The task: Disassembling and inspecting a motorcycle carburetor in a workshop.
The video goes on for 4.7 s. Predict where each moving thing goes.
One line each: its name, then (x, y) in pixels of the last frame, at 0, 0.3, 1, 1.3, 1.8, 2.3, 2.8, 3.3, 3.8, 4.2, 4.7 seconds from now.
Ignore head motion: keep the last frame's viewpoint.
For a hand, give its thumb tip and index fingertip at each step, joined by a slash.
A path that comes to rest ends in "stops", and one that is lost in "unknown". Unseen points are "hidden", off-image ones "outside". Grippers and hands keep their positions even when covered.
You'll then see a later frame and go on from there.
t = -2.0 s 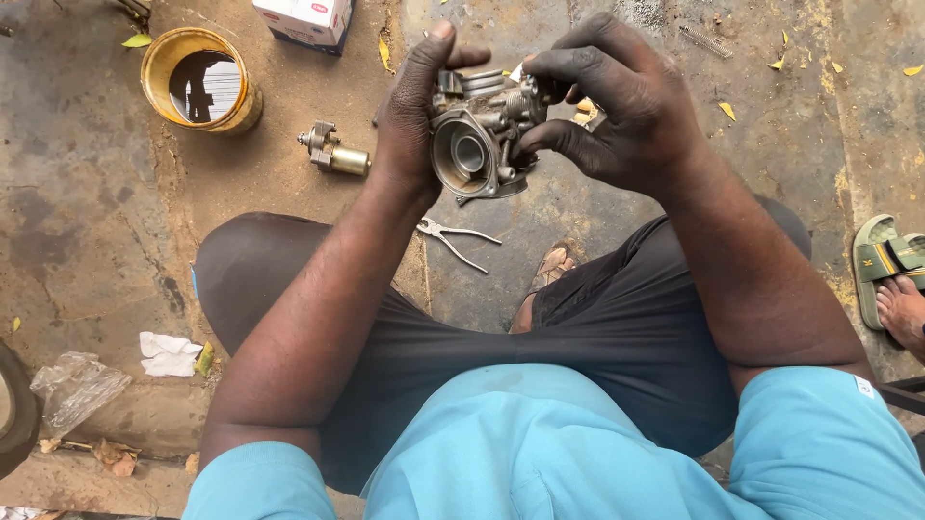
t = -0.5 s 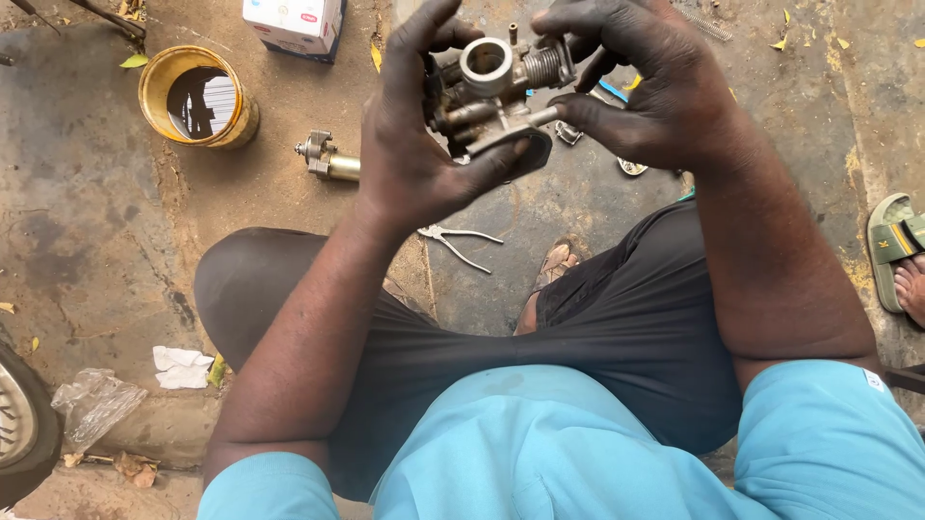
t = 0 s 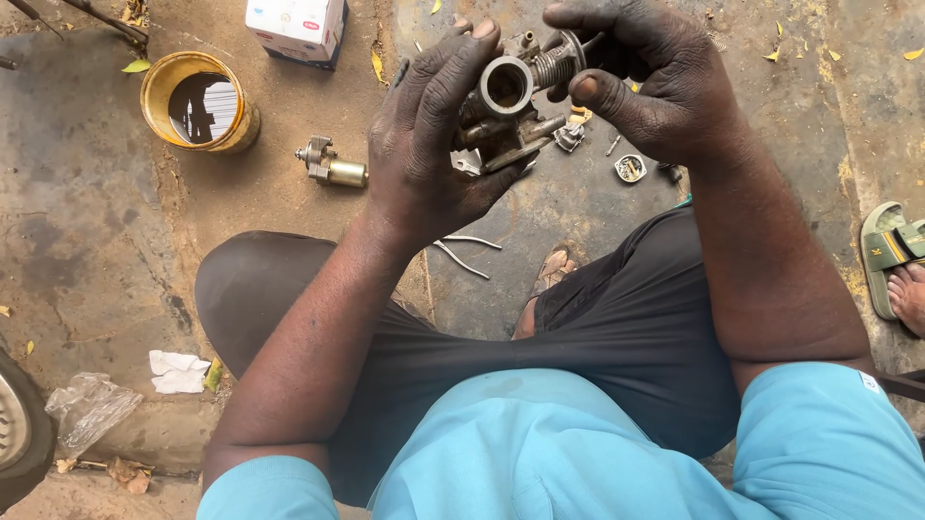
metal carburetor body: (506, 104) (505, 104) (497, 102) (495, 103) (503, 108) (504, 114) (485, 141) (481, 153) (483, 152) (482, 154) (479, 146)
left hand: (544, 162)/(486, 44) (543, 157)/(475, 44) (541, 159)/(449, 20) (524, 152)/(444, 25) (544, 160)/(477, 38) (534, 159)/(518, 86) (449, 111)/(502, 67) (443, 113)/(506, 79) (443, 114)/(511, 80) (444, 116)/(513, 85) (440, 115)/(505, 72)
right hand: (577, 97)/(565, 23) (573, 95)/(569, 30) (561, 107)/(553, 36) (562, 94)/(554, 38) (568, 54)/(546, 47) (560, 43)/(552, 64) (533, 151)/(535, 63) (540, 169)/(535, 86) (547, 165)/(546, 81) (545, 170)/(552, 82) (526, 157)/(558, 76)

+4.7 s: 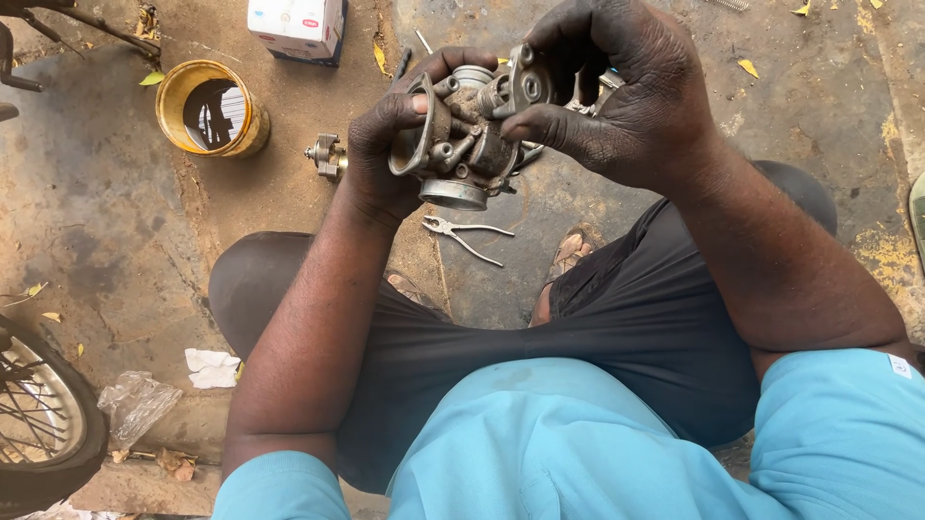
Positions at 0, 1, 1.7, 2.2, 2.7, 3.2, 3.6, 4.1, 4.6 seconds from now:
metal carburetor body: (467, 136) (460, 148) (459, 140) (454, 130) (454, 141) (453, 151) (456, 160) (453, 172) (450, 180)
left hand: (422, 109)/(492, 56) (408, 120)/(486, 61) (404, 122)/(476, 62) (399, 110)/(467, 46) (400, 128)/(468, 55) (402, 138)/(469, 58) (406, 149)/(478, 61) (401, 159)/(485, 75) (400, 155)/(496, 81)
right hand: (514, 143)/(540, 54) (477, 157)/(557, 109) (478, 161)/(541, 93) (499, 127)/(528, 69) (495, 148)/(523, 85) (485, 190)/(506, 88) (480, 205)/(526, 120) (473, 229)/(494, 128) (477, 254)/(488, 140)

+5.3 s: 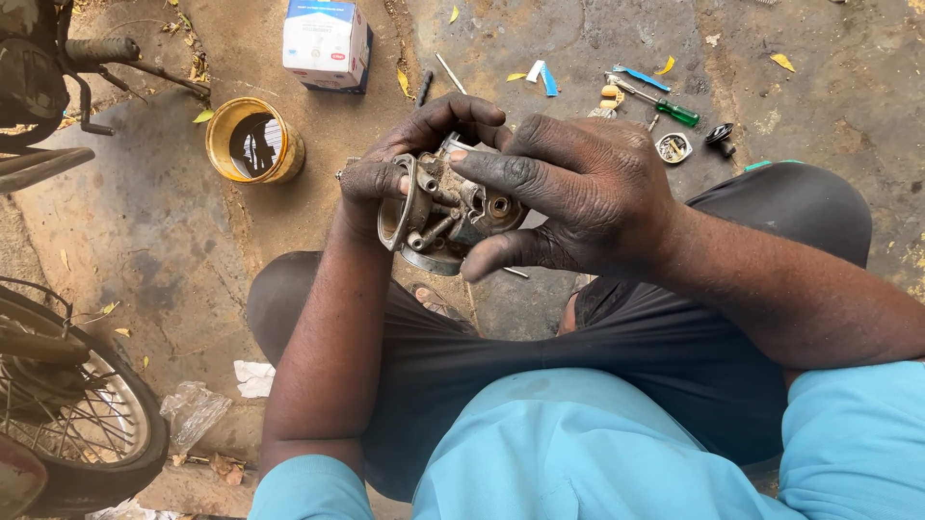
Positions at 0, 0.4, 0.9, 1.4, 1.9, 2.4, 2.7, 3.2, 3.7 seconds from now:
metal carburetor body: (445, 207) (446, 178) (449, 147) (451, 142) (463, 136) (455, 143) (449, 139) (460, 128) (452, 132)
left hand: (399, 183)/(492, 118) (406, 160)/(480, 86) (427, 131)/(438, 71) (444, 124)/(433, 76) (477, 148)/(436, 71) (451, 138)/(438, 80) (422, 115)/(444, 77) (484, 153)/(435, 74) (471, 172)/(437, 56)
right hand: (474, 282)/(463, 165) (488, 230)/(498, 136) (517, 133)/(532, 95) (518, 116)/(498, 50) (522, 75)/(511, 58) (513, 119)/(497, 64) (500, 114)/(488, 63) (503, 108)/(495, 66) (494, 132)/(487, 72)

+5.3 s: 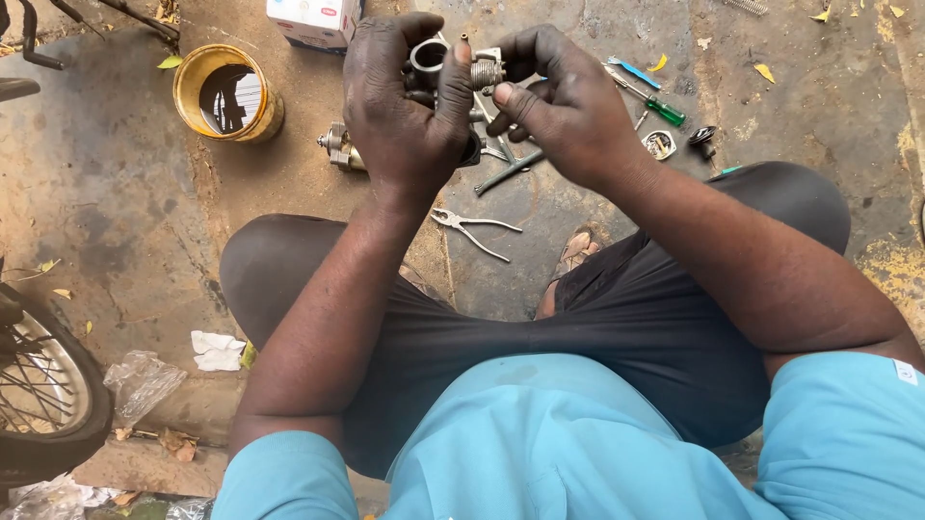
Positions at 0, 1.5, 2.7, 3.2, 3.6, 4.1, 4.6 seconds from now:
metal carburetor body: (448, 90) (369, 190) (350, 235) (442, 197) (598, 178) (546, 191) (544, 192)
left hand: (460, 45)/(433, 31) (347, 151)/(366, 153) (334, 196)/(346, 202) (426, 158)/(440, 156) (599, 130)/(594, 119) (552, 147)/(544, 139) (538, 139)/(536, 141)
right hand: (497, 97)/(500, 57) (736, 258)/(742, 267) unknown

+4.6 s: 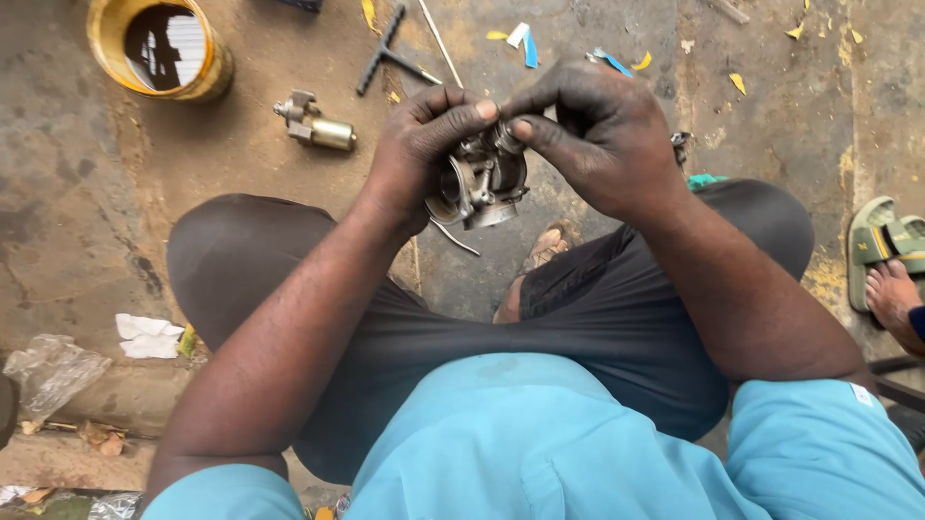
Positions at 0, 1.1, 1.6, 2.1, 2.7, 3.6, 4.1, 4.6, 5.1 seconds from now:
left hand: (484, 111)/(483, 114) (482, 118)/(489, 126) (482, 109)/(487, 117) (492, 118)/(493, 118) (498, 126)/(490, 117) stops
right hand: (514, 134)/(515, 118) (515, 142)/(522, 106) (602, 44)/(581, 39) (516, 137)/(534, 129) (526, 152)/(531, 133) (524, 147)/(544, 130) (521, 146)/(539, 129) (523, 140)/(541, 127) (512, 141)/(537, 132)

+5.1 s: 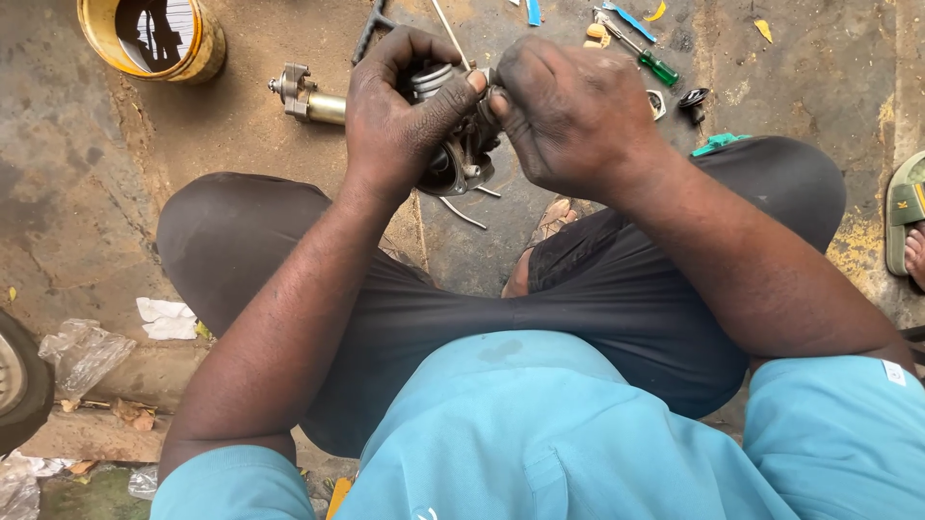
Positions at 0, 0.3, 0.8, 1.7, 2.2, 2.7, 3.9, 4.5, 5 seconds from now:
metal carburetor body: (455, 133) (455, 126) (454, 123) (451, 127) (445, 125) (304, 126) (293, 68) (300, 39) hidden
silver pliers: (461, 205) (461, 205) (461, 205) (461, 205) (461, 205) (461, 205) (461, 205) (441, 89) outside
left hand: (482, 87)/(453, 68) (473, 78)/(442, 62) (476, 81)/(443, 62) (448, 57)/(440, 56) (429, 52)/(416, 57) (197, 56)/(238, 50) outside outside unknown
right hand: (490, 99)/(515, 87) (486, 83)/(507, 93) (496, 97)/(514, 94) (497, 109)/(514, 80) (509, 89)/(519, 73) (448, 116)/(462, 99) (448, 207)/(450, 202) (456, 142)/(457, 130) (487, 57)/(446, 36)

